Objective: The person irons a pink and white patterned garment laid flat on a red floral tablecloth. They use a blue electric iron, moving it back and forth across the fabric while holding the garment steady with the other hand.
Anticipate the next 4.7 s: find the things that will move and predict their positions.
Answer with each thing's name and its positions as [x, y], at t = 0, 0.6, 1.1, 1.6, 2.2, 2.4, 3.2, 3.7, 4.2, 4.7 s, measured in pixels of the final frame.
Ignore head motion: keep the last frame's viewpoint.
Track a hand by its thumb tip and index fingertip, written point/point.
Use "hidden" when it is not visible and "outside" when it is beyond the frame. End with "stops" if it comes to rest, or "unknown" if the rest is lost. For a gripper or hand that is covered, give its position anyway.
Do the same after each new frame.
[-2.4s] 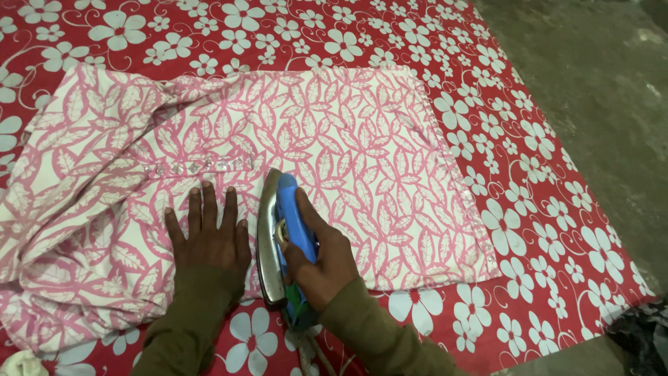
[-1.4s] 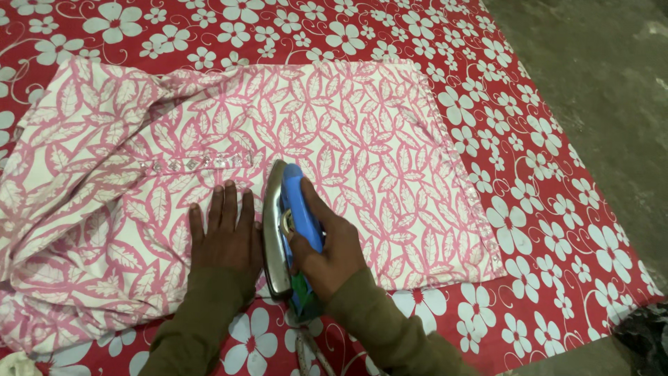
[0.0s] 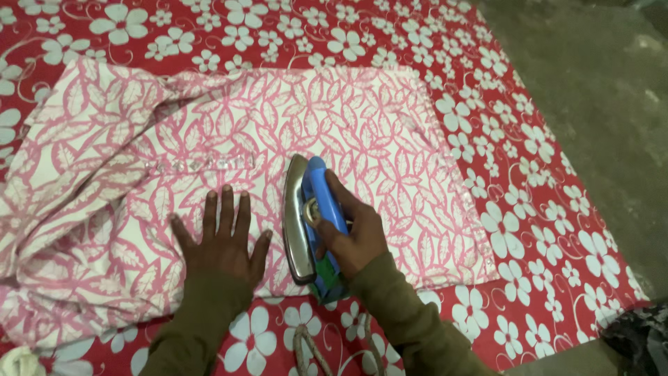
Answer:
blue electric iron: [315, 220] [318, 213] [319, 213] [323, 210] [329, 217] [326, 208] [319, 205] [321, 215] [322, 204] [314, 203]
left hand: [265, 234]/[242, 193] [292, 258]/[253, 177] [281, 283]/[234, 186] [274, 289]/[234, 187] [272, 283]/[232, 189] [274, 284]/[235, 182] [274, 286]/[233, 189] [275, 285]/[235, 185] [274, 283]/[233, 188] [274, 285]/[231, 189]
right hand: [319, 224]/[328, 170] [322, 218]/[330, 166] [323, 215]/[330, 163] [329, 215]/[336, 163] [334, 219]/[341, 168] [331, 212]/[340, 163] [322, 208]/[331, 158] [323, 218]/[335, 170] [323, 206]/[334, 159] [316, 211]/[326, 161]

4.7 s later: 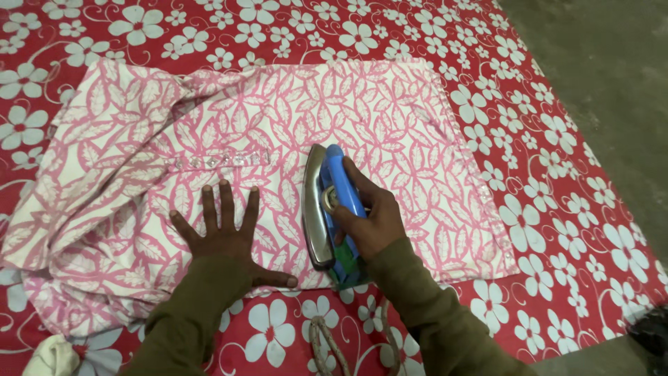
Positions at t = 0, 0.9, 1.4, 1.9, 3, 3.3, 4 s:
blue electric iron: [333, 206] [323, 203] [319, 227] [318, 221] [325, 217] [323, 213] [325, 205]
right hand: [335, 214]/[344, 164] [328, 212]/[340, 159] [322, 235]/[330, 181] [323, 229]/[331, 176] [331, 227]/[338, 174] [328, 223]/[336, 170] [330, 214]/[338, 163]

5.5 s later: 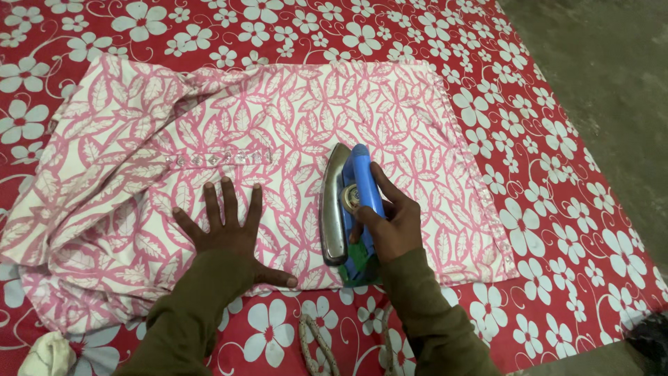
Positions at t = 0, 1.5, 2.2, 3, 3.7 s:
blue electric iron: [351, 207] [372, 226] [380, 231] [389, 226] [400, 226]
left hand: [296, 287]/[257, 187] [334, 256]/[321, 211] stops
right hand: [361, 214]/[373, 165] [384, 234]/[393, 186] [395, 239]/[402, 191] [404, 237]/[411, 190] [418, 237]/[421, 186]

